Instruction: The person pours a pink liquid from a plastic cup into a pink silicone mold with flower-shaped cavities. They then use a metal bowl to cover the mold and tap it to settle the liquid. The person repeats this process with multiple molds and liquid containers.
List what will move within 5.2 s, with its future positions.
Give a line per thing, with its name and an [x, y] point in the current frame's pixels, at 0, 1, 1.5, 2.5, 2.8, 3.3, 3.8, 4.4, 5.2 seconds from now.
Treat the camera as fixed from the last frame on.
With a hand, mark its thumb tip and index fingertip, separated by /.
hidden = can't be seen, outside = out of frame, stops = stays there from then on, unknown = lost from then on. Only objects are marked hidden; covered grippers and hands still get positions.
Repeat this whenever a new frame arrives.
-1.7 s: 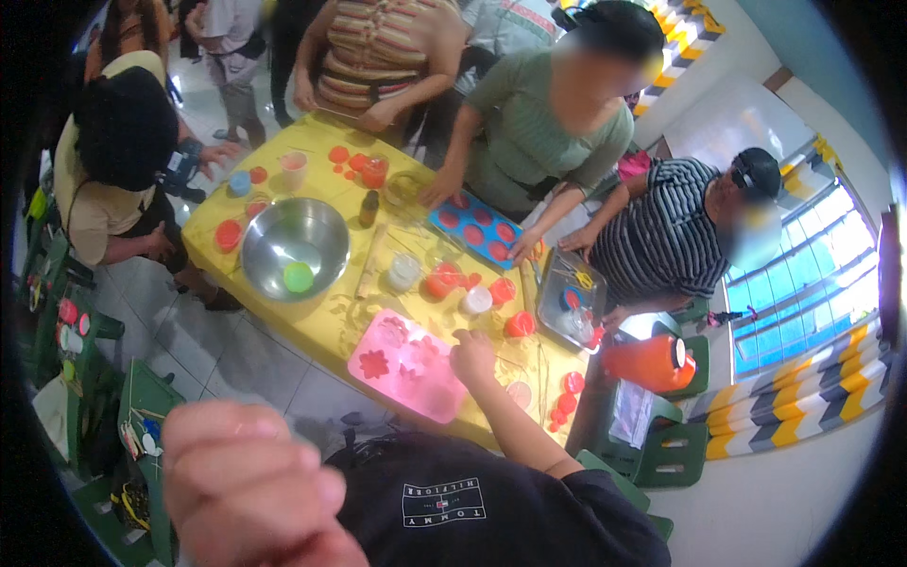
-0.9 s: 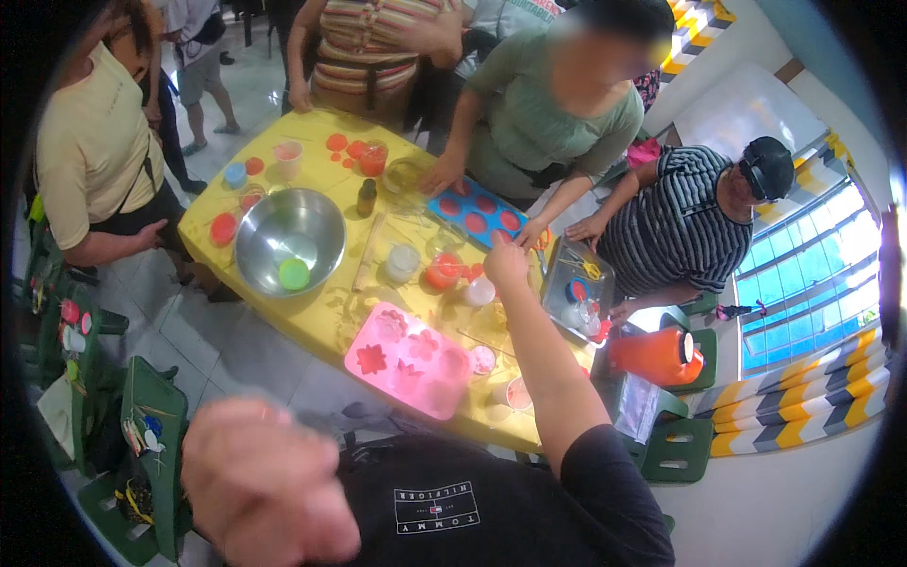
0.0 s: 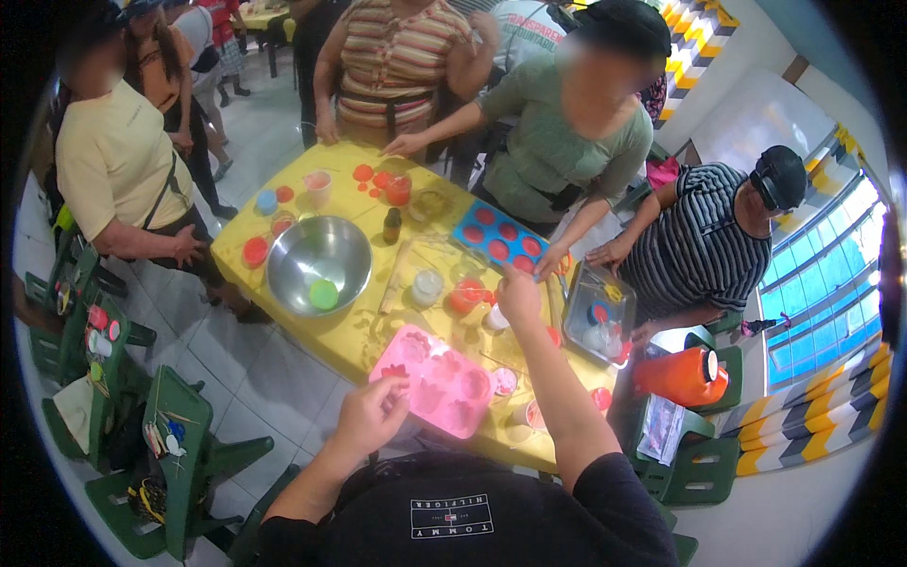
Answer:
left hand: [406, 399]/[405, 384] [425, 408]/[423, 397] [412, 401]/[415, 391] [400, 412]/[395, 416] [406, 412]/[405, 417] [413, 402]/[417, 409] [416, 403]/[411, 408] [432, 276]/[408, 247] [438, 293]/[424, 262]
right hand: [504, 280]/[505, 266] [447, 380]/[442, 366] [438, 395]/[432, 389] [429, 405]/[427, 399] [428, 408]/[426, 403] [429, 401]/[428, 396] [425, 330]/[427, 327] [482, 244]/[480, 220] [537, 279]/[536, 260]

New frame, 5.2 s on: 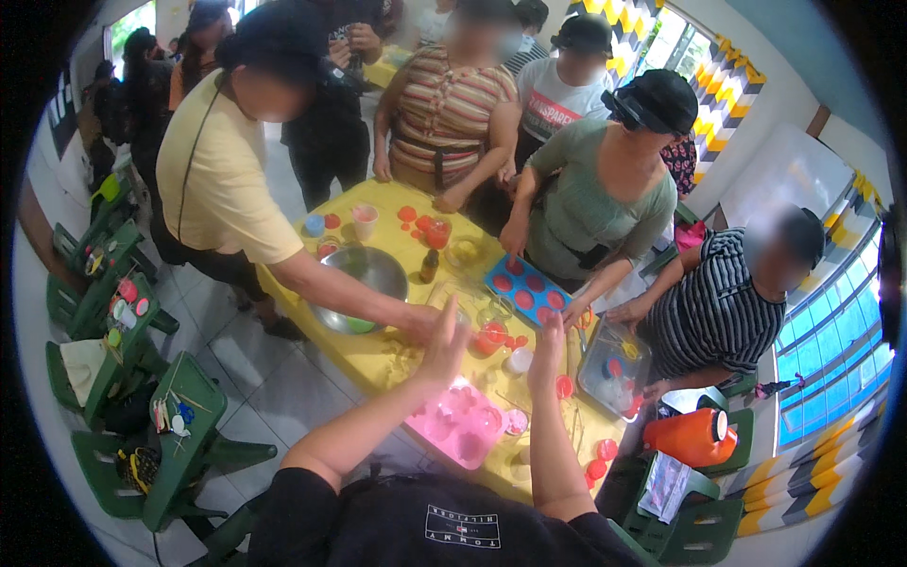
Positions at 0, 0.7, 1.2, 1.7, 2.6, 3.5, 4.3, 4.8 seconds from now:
left hand: [467, 325]/[457, 298] [428, 416]/[426, 399] [428, 417]/[427, 405] [425, 416]/[424, 403] [422, 417]/[424, 407] [431, 416]/[433, 406] [428, 432]/[427, 414] [423, 441]/[421, 418]
right hand: [557, 326]/[558, 310] [469, 351]/[475, 332] [460, 364]/[462, 357] [442, 369]/[448, 354] [438, 418]/[444, 408] [443, 428]/[448, 417] [446, 413]/[446, 406] [441, 417]/[441, 410]

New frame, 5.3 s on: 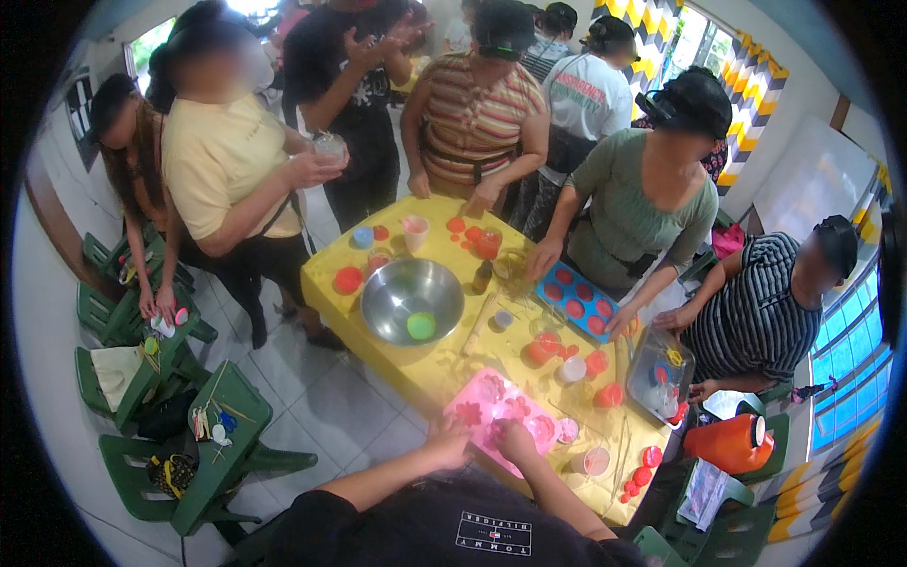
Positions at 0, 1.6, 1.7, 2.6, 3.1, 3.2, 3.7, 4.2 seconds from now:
left hand: [471, 457]/[471, 433] [477, 460]/[478, 415] [477, 459]/[478, 416] [479, 468]/[483, 433] [473, 472]/[478, 439] [473, 470]/[479, 439] [457, 454]/[458, 434] [456, 448]/[458, 436]
right hand: [496, 434]/[496, 424] [489, 438]/[499, 409] [490, 439]/[498, 410] [493, 454]/[498, 432] [494, 460]/[498, 437] [496, 455]/[500, 433] [486, 348]/[497, 333] [497, 419]/[499, 413]

